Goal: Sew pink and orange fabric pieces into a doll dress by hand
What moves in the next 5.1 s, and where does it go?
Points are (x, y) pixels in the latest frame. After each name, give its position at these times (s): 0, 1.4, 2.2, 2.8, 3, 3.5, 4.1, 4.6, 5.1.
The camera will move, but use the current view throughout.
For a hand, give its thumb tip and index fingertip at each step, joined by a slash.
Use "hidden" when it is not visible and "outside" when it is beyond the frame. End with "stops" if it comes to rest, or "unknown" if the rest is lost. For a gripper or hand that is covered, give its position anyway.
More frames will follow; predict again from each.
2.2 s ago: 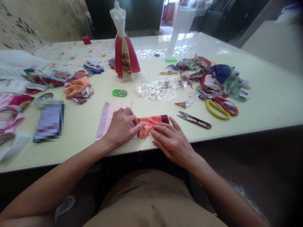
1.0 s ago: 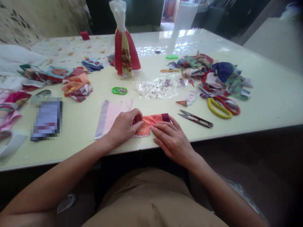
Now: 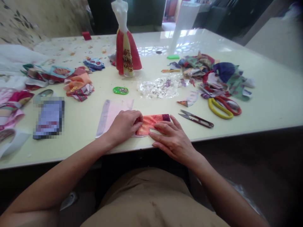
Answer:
orange patterned fabric piece: (152, 123) (154, 125) (153, 128) stops
left hand: (140, 122)/(140, 123) (143, 155)/(150, 137) (142, 153)/(147, 139) (148, 156)/(148, 126) (147, 159)/(146, 129) (147, 161)/(147, 132) (141, 121)/(139, 121) (138, 119)/(137, 122) (141, 131)/(137, 135)
right hand: (154, 143)/(149, 134) (157, 144)/(156, 122) (144, 155)/(141, 126) (151, 141)/(145, 118) (148, 141)/(147, 120) (147, 144)/(143, 121) (147, 139)/(144, 117) stops

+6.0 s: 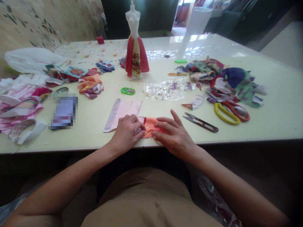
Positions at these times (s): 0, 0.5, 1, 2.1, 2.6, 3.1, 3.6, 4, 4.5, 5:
orange patterned fabric piece: (154, 126) (154, 127) (156, 126) (160, 126) (159, 127) (158, 126) (156, 126) (160, 126) (163, 126) (158, 126)
left hand: (145, 130)/(145, 131) (144, 129)/(143, 130) (150, 158)/(155, 133) (150, 132)/(155, 128) (148, 128)/(152, 130) (148, 125)/(153, 127) (148, 126)/(151, 128) (153, 125)/(158, 120) (153, 154)/(156, 125) (149, 156)/(149, 127)
right hand: (157, 135)/(153, 135) (158, 143)/(153, 140) (160, 145)/(158, 125) (162, 147)/(162, 124) (155, 157)/(149, 142) (152, 135)/(151, 139) (152, 138)/(152, 141) (152, 148)/(150, 141) (157, 152)/(151, 138) (159, 145)/(161, 122)

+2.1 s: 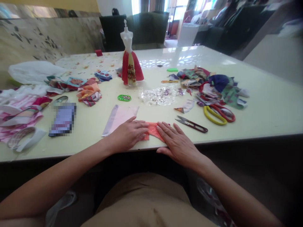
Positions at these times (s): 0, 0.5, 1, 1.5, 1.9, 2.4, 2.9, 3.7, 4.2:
left hand: (144, 134)/(150, 131) (143, 131)/(147, 133) (143, 128)/(147, 130) (143, 129)/(146, 131) (147, 128)/(152, 123) (148, 155)/(151, 128) (144, 158)/(144, 130) (140, 125)/(139, 125) (141, 120)/(139, 123)
right hand: (157, 149)/(156, 127) (150, 159)/(144, 144) (146, 138)/(146, 141) (147, 140)/(147, 143) (147, 150)/(145, 143) (152, 153)/(145, 141) (154, 147)/(155, 125) (149, 161)/(145, 139) (148, 161)/(144, 139)

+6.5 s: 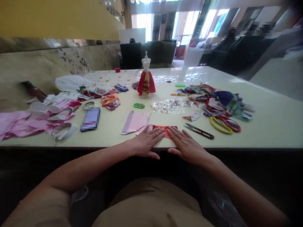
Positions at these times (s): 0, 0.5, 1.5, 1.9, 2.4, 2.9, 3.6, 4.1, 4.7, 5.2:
orange patterned fabric piece: (165, 131) (160, 133) (171, 127) stops
pale pink fabric piece: (137, 122) (137, 122) (137, 122) (137, 122) (138, 120) (140, 118) stops
left hand: (160, 159)/(168, 134) (135, 122)/(138, 118) (139, 114)/(143, 112) (136, 113)/(138, 113) (136, 128)/(138, 128) (140, 130)/(143, 130) (143, 129)/(143, 128) stops
right hand: (167, 148)/(167, 131) (160, 148)/(157, 128) (147, 128)/(146, 113) (147, 114)/(144, 110) (144, 127)/(142, 129) (144, 127)/(144, 128) (146, 128)/(147, 130) stops

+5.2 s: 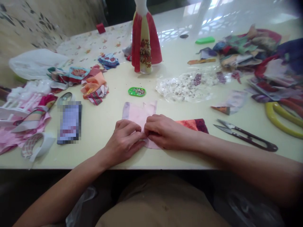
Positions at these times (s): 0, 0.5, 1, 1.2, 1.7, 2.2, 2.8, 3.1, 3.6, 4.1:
pale pink fabric piece: (139, 117) (140, 117) (139, 116) (139, 117) (139, 117) (138, 121) (138, 122) (137, 123) stops
left hand: (143, 139)/(144, 138) (143, 139)/(145, 138) (144, 139)/(143, 139) (144, 139)/(143, 138) (144, 139)/(144, 138) (143, 155)/(146, 150) (142, 160)/(146, 150) (143, 161)/(146, 152) (143, 162)/(146, 156) (143, 162)/(146, 156)
right hand: (149, 134)/(152, 139) (149, 133)/(153, 139) (149, 134)/(152, 139) (149, 135)/(151, 139) (150, 135)/(151, 139) (147, 136)/(146, 140) (148, 150)/(149, 149) (146, 146)/(148, 150) (143, 142)/(146, 149) (142, 142)/(146, 149)

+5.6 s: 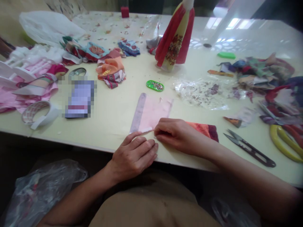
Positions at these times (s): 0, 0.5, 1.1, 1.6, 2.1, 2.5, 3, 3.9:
pale pink fabric piece: (151, 115) (151, 115) (151, 115) (152, 115) (153, 114) (152, 115) (153, 115) (164, 125)
left hand: (154, 153)/(158, 148) (153, 153)/(158, 148) (153, 153)/(158, 148) (148, 148)/(154, 146) (139, 127)/(136, 125) (138, 128)/(135, 129) (135, 131)/(129, 131) (153, 120)/(150, 109)
right hand: (158, 134)/(160, 140) (158, 134)/(159, 140) (159, 134)/(159, 140) (158, 134)/(156, 138) (158, 134)/(148, 131) (156, 136)/(153, 139) (156, 135)/(150, 135) (154, 118)/(155, 120)

